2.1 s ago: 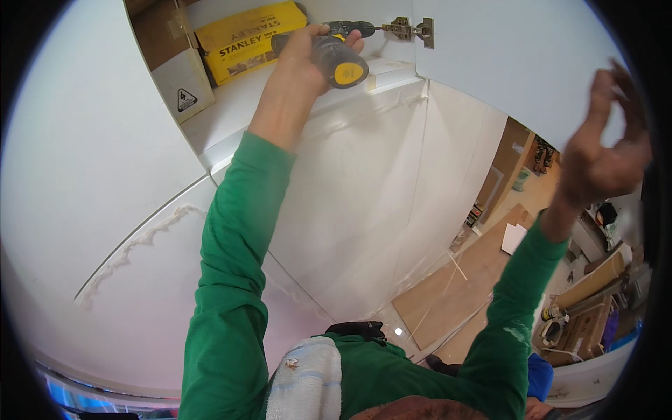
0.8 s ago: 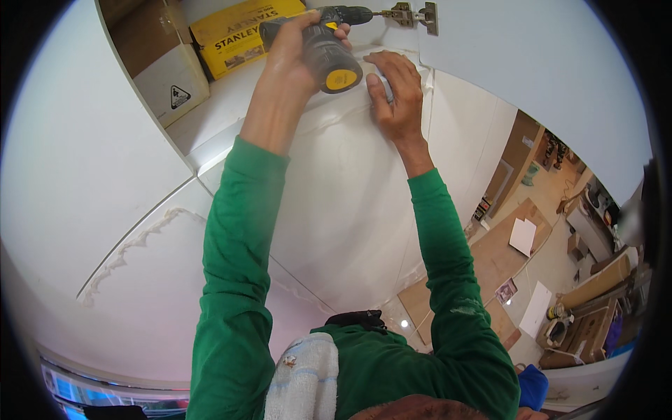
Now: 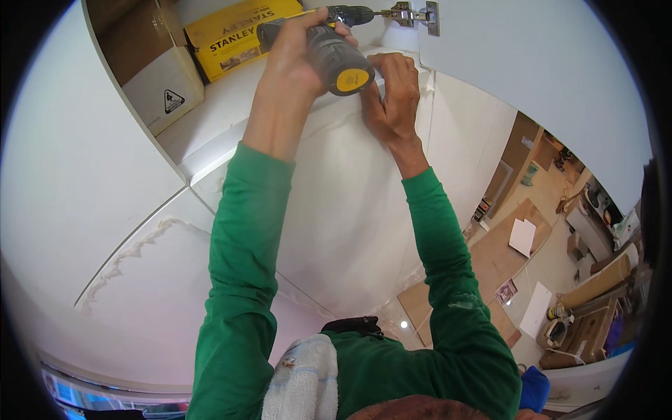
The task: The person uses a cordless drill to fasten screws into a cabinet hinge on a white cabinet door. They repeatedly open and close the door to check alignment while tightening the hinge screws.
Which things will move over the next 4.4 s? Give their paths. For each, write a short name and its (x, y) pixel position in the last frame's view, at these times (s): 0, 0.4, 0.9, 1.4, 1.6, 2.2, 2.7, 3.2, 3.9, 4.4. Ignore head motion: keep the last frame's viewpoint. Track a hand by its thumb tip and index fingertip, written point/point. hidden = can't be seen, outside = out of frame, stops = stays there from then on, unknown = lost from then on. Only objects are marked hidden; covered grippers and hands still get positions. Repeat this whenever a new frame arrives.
grey and yellow cordless drill: (320, 36) (318, 34) (316, 36) (322, 34) (318, 33) (318, 34) (318, 36) (321, 38) (286, 74) (227, 268)
white cabinet door: (551, 73) (551, 73) (551, 73) (551, 73) (551, 73) (551, 73) (551, 73) (551, 73) (576, 60) outside
left hand: (323, 11)/(329, 20) (321, 8)/(331, 18) (321, 9)/(321, 20) (320, 8)/(326, 22) (306, 6)/(320, 21) (301, 3)/(318, 20) (304, 3)/(330, 22) (312, 5)/(336, 21) (303, 53)/(313, 57) (253, 266)/(249, 248)
right hand: (363, 76)/(369, 67) (363, 74)/(369, 64) (361, 74)/(369, 64) (364, 76)/(370, 66) (365, 75)/(370, 66) (350, 84)/(372, 55) (311, 109)/(355, 51) (318, 112)/(359, 56) (544, 123)/(558, 113) (416, 172)/(422, 98)

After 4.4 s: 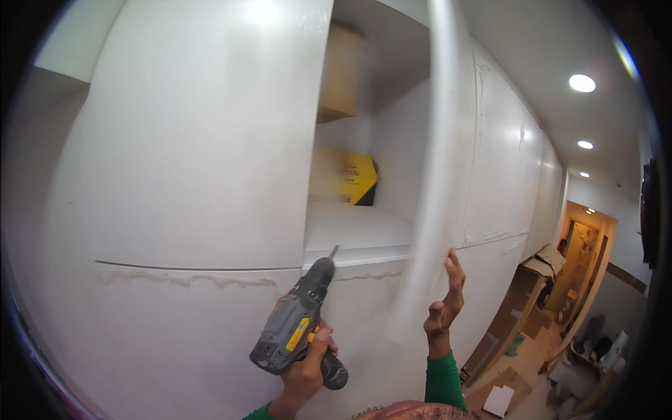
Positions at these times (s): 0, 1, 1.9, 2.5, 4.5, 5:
grey and yellow cordless drill: (296, 328) (237, 367) (235, 384) (241, 378) (339, 320) (415, 233)
white cabinet door: (441, 147) (376, 207) (376, 207) (376, 207) hidden hidden
left hand: (323, 331)/(319, 321) (256, 365)/(256, 360) (249, 382)/(248, 371) (253, 372)/(254, 366) (358, 330)/(366, 324) (426, 216)/(433, 225)
right hand: (437, 299)/(447, 260) (381, 154)/(397, 114) (305, 228)/(315, 178) (333, 224)/(363, 179) unknown

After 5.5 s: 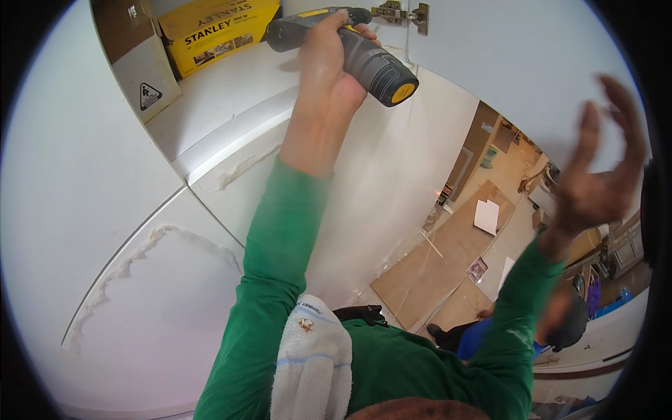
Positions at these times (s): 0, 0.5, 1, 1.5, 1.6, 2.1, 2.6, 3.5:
grey and yellow cordless drill: (341, 42) (353, 43) (350, 41) (348, 40) (349, 41) (347, 38) (344, 37) (222, 322)
white cabinet door: (541, 73) (541, 73) (541, 73) (541, 73) (541, 73) (541, 73) (548, 91) outside
left hand: (346, 16)/(342, 21) (357, 17)/(351, 23) (355, 16)/(347, 22) (352, 16)/(346, 22) (353, 14)/(346, 20) (366, 17)/(355, 20) (355, 14)/(348, 18) (242, 318)/(248, 306)
right hand: (595, 94)/(606, 76) (495, 132)/(492, 130) (494, 144)/(490, 144) (500, 141)/(496, 140) (501, 141)/(496, 140) (503, 118)/(503, 107) (514, 111)/(511, 102) (403, 185)/(364, 108)

